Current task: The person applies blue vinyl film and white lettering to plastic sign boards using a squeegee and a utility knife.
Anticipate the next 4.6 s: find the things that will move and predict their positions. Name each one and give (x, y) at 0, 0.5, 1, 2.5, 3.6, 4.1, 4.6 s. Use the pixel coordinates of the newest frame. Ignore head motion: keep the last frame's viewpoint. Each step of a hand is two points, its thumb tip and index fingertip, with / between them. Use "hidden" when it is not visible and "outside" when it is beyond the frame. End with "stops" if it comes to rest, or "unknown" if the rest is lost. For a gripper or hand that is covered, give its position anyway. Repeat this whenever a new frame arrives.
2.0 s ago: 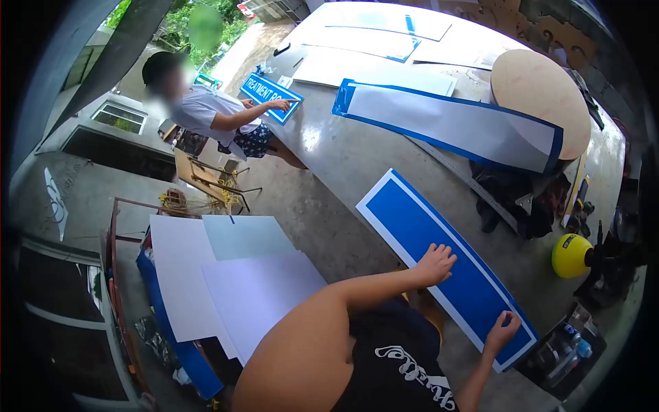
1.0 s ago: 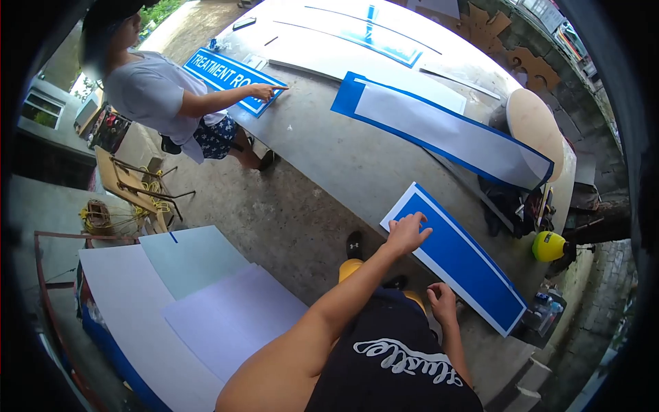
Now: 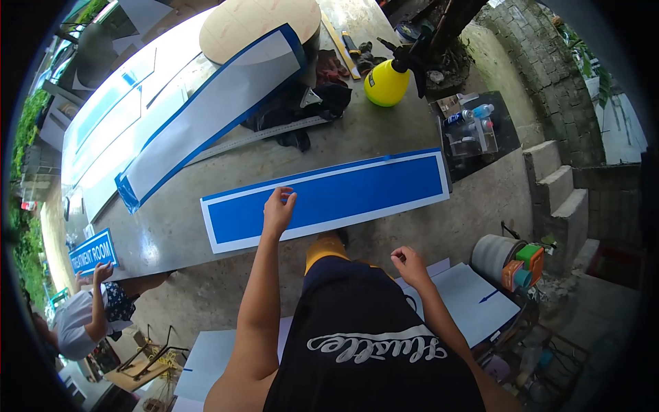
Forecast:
metal-handled squeegee: (310, 98) (310, 98) (309, 99) (414, 157) (435, 155) (425, 155) (425, 155)
thin blue vinyl strip: (324, 169) (324, 169) (324, 169) (324, 169) (342, 172) (338, 173) (333, 172)
left hand: (295, 193)/(289, 190) (290, 172)/(288, 170) (273, 190)/(271, 189) (406, 178)/(402, 163) (388, 164)/(384, 152) (387, 161)/(384, 156) (362, 160)/(354, 161)
right hand: (393, 257)/(394, 255) (331, 118)/(331, 114) (318, 106)/(318, 96) (418, 156)/(422, 156) (440, 153)/(444, 156) (429, 151)/(434, 154) (429, 152)/(433, 154)

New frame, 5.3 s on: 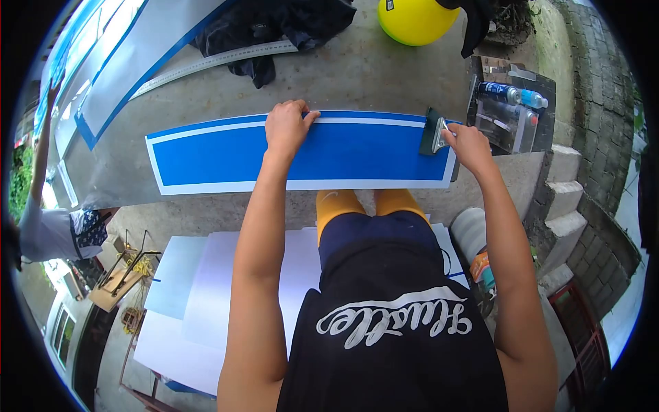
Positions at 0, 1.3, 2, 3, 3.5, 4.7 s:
metal-handled squeegee: (437, 133) (392, 127) (362, 124) (417, 128) (417, 129) (405, 126)
right hand: (445, 132)/(449, 131) (400, 124)/(408, 128) (370, 122)/(381, 126) (427, 126)/(432, 128) (426, 127)/(432, 130) (414, 123)/(420, 126)

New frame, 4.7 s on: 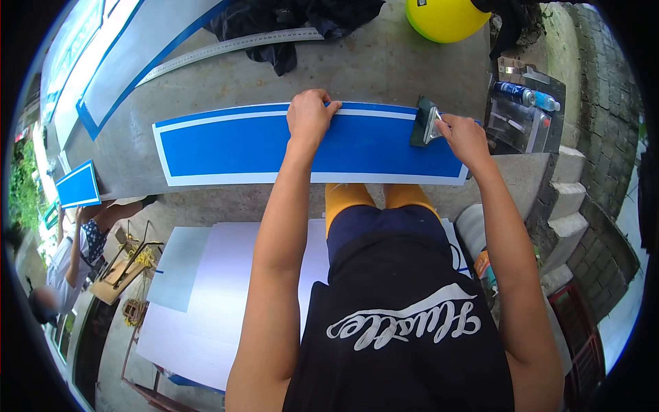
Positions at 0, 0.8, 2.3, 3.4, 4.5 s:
metal-handled squeegee: (428, 123) (358, 113) (320, 107) (306, 108) (328, 112)
white backing sheet with blue vinyl edges: (149, 37) (149, 37) (149, 37) (149, 37) (103, 92)
thin blue vinyl strip: (317, 105) (312, 105) (291, 105) (281, 106) (269, 107)
left hand: (337, 106)/(326, 105) (338, 103)/(324, 103) (252, 109)/(242, 109) (237, 111)/(229, 109) (117, 91)/(113, 91)
right hand: (438, 120)/(442, 123) (365, 109)/(377, 116) (325, 102)/(341, 110) (312, 103)/(325, 108) (338, 106)/(351, 118)

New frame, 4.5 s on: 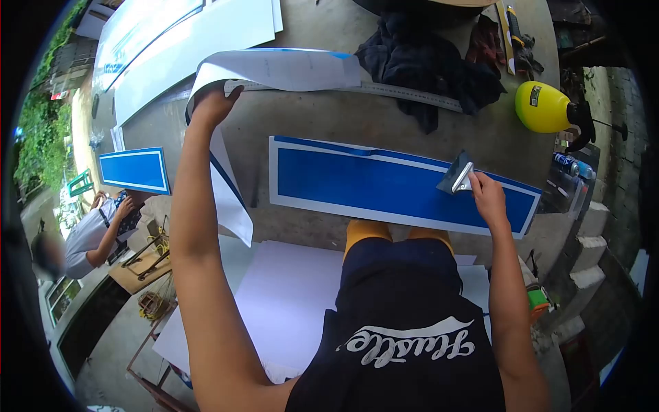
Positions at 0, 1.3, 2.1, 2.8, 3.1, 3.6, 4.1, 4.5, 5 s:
metal-handled squeegee: (459, 175) (453, 177) (434, 169) (433, 168) (431, 168) (427, 165) (423, 163) (427, 165) (396, 155)
white backing sheet with blue vinyl edges: (216, 80) (230, 89) stops
left hand: (242, 87)/(229, 85) (255, 146)/(244, 138) (290, 141)/(288, 132) (362, 158)/(358, 146) (358, 153)/(352, 148) (346, 146)/(338, 144) stops
right hand: (471, 174)/(473, 183) (467, 176)/(472, 185) (446, 167)/(453, 175) (442, 167)/(448, 173) (437, 165)/(445, 169) (433, 163)/(442, 168) (431, 162)/(440, 166) (435, 162)/(444, 167) (403, 152)/(414, 157)

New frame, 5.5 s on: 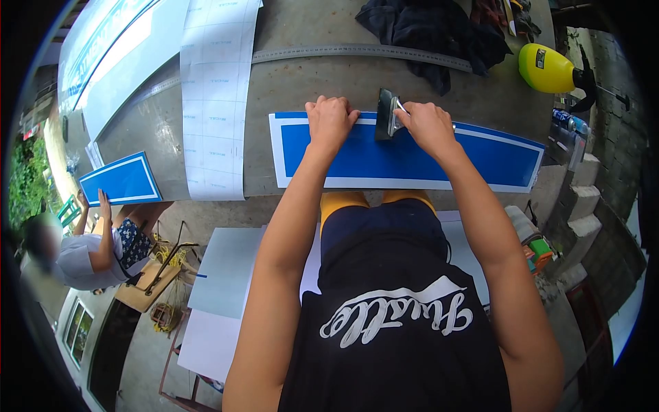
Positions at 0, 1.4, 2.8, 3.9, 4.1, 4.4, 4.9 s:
metal-handled squeegee: (389, 114) (374, 115) (344, 110) (333, 112) (326, 112) (323, 111) (320, 112)
thin blue vinyl strip: (417, 117) (410, 117) (381, 115) (367, 117) (366, 116) (363, 115) (360, 116)
left hand: (356, 113)/(347, 113) (304, 115)/(294, 114) (278, 115)/(270, 117) stops
right hand: (397, 112)/(409, 118) (379, 112)/(395, 120) (348, 107)/(366, 115) (336, 108)/(356, 116) (329, 108)/(348, 116) (326, 108)/(346, 116) (323, 109)/(342, 116)

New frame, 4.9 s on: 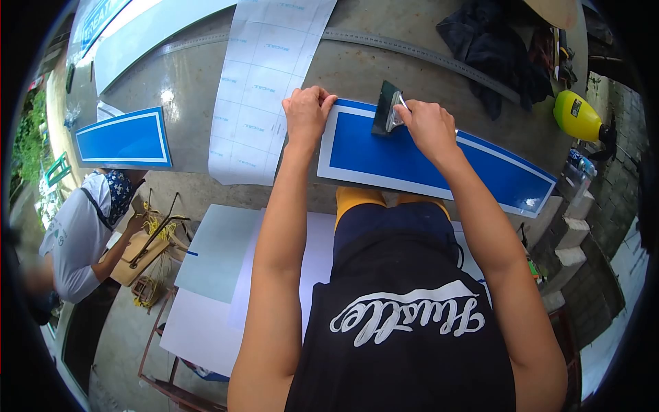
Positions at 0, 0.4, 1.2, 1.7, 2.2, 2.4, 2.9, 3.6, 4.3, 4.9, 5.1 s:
metal-handled squeegee: (390, 109) (368, 104) (344, 100) (420, 92) (401, 85) (413, 100) (428, 121) (434, 120) (433, 109) (441, 101) (447, 105)
white backing sheet with blue vinyl edges: (270, 60) (270, 60) (270, 60) (270, 60) (326, 173) (292, 149) (192, 49) (202, 44) (253, 44) outside outside
thin blue vinyl strip: (455, 130) (449, 129) (479, 131) stops
left hand: (334, 98)/(325, 101) (331, 96)/(322, 98) (301, 114)/(299, 112) (344, 134)/(339, 108) (318, 151)/(316, 117) (258, 123)/(256, 89) (209, 13)/outside (206, 11)/outside (177, 57)/(202, 55) outside (259, 5)/(266, 3)
right hand: (397, 108)/(410, 118) (373, 102)/(388, 110) (349, 97)/(366, 104) (430, 85)/(435, 95) (416, 95)/(423, 103) (421, 101)/(426, 119) (437, 126)/(444, 133) (443, 125)/(448, 133) (444, 115)/(446, 123) (454, 106)/(455, 113) (458, 110)/(462, 120)

